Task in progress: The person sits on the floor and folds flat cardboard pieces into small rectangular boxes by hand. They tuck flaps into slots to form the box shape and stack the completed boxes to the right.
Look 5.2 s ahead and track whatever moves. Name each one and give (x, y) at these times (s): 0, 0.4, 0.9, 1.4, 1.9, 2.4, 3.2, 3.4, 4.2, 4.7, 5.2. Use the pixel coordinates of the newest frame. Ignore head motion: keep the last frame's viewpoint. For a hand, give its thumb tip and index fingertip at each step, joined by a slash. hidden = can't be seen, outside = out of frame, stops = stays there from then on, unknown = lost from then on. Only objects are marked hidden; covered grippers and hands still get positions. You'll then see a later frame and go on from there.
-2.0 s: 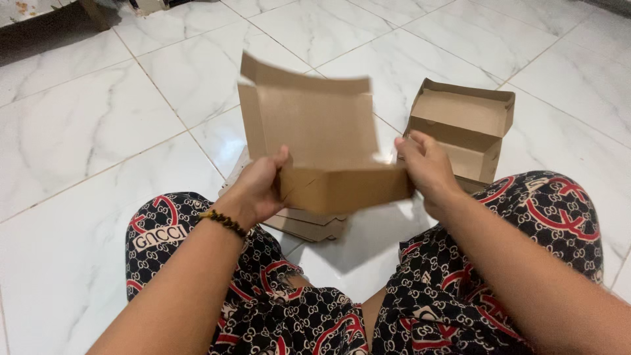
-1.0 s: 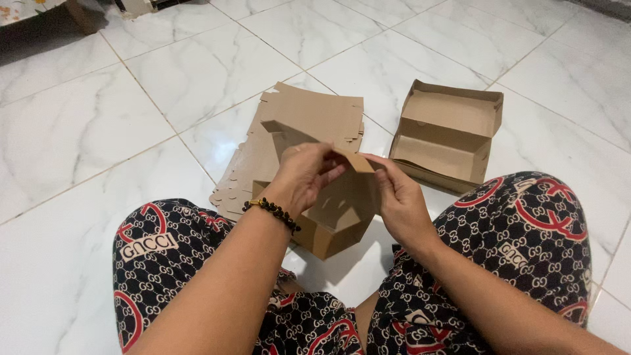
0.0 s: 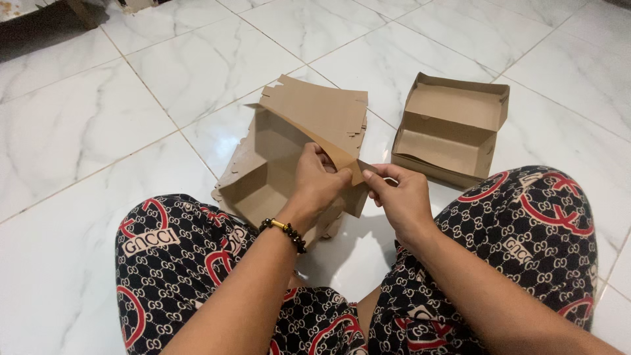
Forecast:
brown cardboard clamshell box: (288, 173) (292, 167) (291, 165) (297, 165) (299, 167) (296, 164) (292, 170) (290, 169) (300, 163) (298, 161) (320, 169)
left hand: (348, 169)/(332, 149) (345, 166)/(338, 166) (348, 160)/(343, 164) (348, 149)/(343, 155) (355, 152)/(346, 158) (346, 150)/(343, 154) (349, 168)/(348, 169) (341, 156)/(342, 160) (348, 146)/(348, 145) (339, 128)/(341, 125) (332, 88)/(325, 114)
right hand: (365, 174)/(362, 174) (358, 166)/(359, 165) (358, 161)/(358, 161) (352, 153)/(354, 154) (358, 149)/(358, 151) (355, 155)/(358, 152) (358, 180)/(360, 177) (363, 156)/(354, 162) (355, 152)/(343, 148) (351, 149)/(355, 172) (349, 177)/(346, 175)

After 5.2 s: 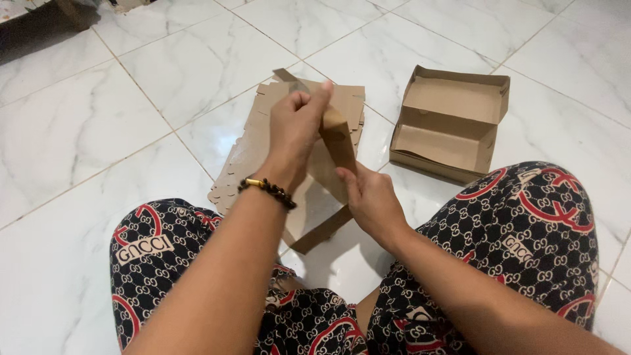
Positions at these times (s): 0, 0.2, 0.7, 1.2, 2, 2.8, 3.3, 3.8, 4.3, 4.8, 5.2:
brown cardboard clamshell box: (315, 168) (300, 103) (317, 133) (334, 117) (293, 125) (278, 133) (266, 133) (260, 133) (274, 133) (264, 155) (267, 169)
left hand: (324, 84)/(318, 111) (334, 119)/(328, 118) (333, 202)/(330, 200) (342, 161)/(346, 156) (332, 174)/(328, 177) (327, 171)/(328, 174) (320, 171)/(321, 173) (316, 170)/(319, 164) (326, 161)/(329, 158) (341, 144)/(332, 128) (345, 147)/(338, 139)
right hand: (345, 174)/(343, 172) (352, 152)/(349, 149) (346, 168)/(356, 189) (339, 179)/(339, 165) (344, 170)/(340, 174) (337, 172)/(338, 173) (329, 173)/(327, 172) (327, 171)/(328, 172) (332, 169)/(339, 160) (352, 146)/(349, 144) (347, 152)/(354, 145)

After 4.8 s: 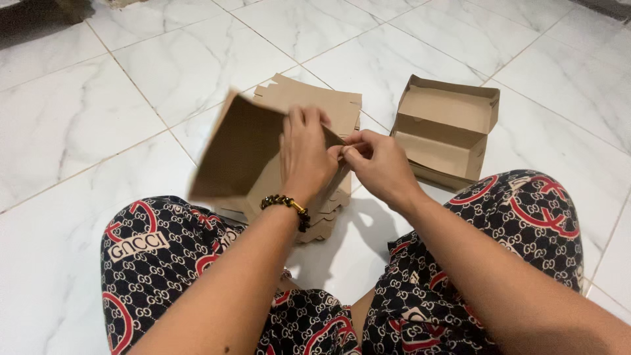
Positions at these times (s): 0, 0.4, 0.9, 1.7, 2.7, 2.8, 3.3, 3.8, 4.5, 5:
brown cardboard clamshell box: (261, 158) (263, 172) (291, 165) (348, 209) (345, 227) (345, 227) (342, 227) (342, 194) (324, 142) (313, 144)
left hand: (338, 150)/(329, 134) (340, 153)/(334, 145) (322, 106)/(324, 105) (298, 143)/(288, 134) (274, 130)/(282, 155) (279, 134)/(281, 157) (296, 144)/(282, 160) (252, 120)/(271, 142) (284, 127)/(294, 132) (271, 121)/(311, 124)
right hand: (348, 152)/(345, 150) (343, 157)/(350, 151) (348, 175)/(345, 174) (405, 134)/(390, 137) (359, 139)/(372, 146) (357, 141)/(370, 147) (355, 150)/(370, 150) (404, 131)/(413, 141) (390, 139)/(408, 119) (331, 148)/(332, 149)

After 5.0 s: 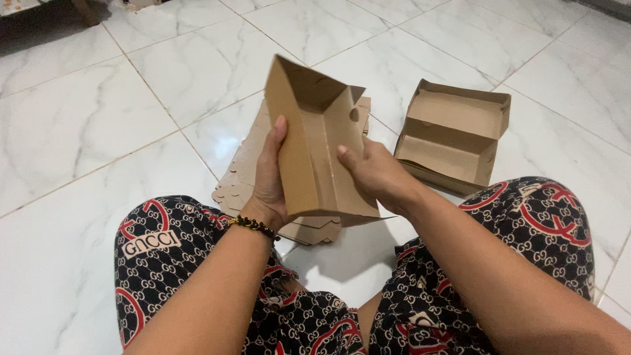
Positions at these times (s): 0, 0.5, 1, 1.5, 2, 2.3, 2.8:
brown cardboard clamshell box: (323, 143) (361, 181) (345, 197) (331, 185) (326, 182) (343, 216) (343, 205)
left hand: (283, 119)/(322, 123) (333, 130)/(334, 125) (326, 139)/(323, 139) (304, 144)/(301, 138) (285, 132)/(293, 135) (305, 151)/(312, 149) (305, 141)/(314, 152)
right hand: (342, 148)/(341, 148) (381, 167)/(353, 148) (354, 164)/(347, 152) (384, 170)/(367, 157) (364, 162)/(363, 161) (369, 149)/(373, 131) (360, 147)/(369, 108)

